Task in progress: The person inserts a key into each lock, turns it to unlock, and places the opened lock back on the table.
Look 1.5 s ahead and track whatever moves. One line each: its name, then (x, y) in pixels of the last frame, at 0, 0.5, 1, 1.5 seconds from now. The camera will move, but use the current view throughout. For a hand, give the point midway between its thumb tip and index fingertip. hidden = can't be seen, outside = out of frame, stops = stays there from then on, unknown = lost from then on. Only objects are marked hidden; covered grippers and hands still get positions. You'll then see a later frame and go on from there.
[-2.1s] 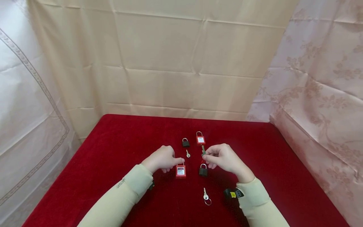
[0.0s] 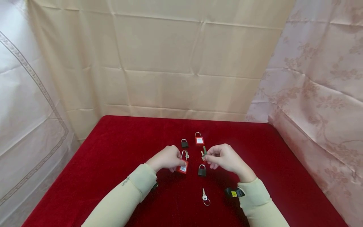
large red padlock with white label: (183, 166) (181, 148) (175, 140) (173, 141)
left hand: (183, 166) (182, 147) (176, 139) (174, 139)

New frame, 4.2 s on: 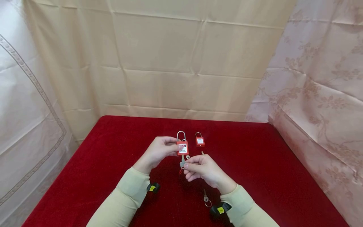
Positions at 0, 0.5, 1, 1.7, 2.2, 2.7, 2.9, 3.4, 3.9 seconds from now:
silver key with red ring: (183, 163) (183, 163) (183, 162) (185, 160) (185, 158) stops
right hand: (184, 167) (184, 166) (185, 165) (187, 161) (189, 158) (191, 155) (191, 155) (188, 160) (189, 159)

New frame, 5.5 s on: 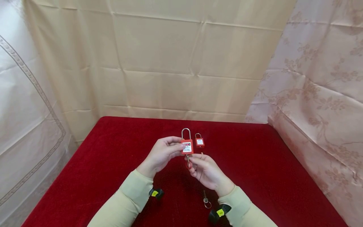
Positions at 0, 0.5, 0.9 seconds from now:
right hand: (189, 159) (201, 147) (211, 136)

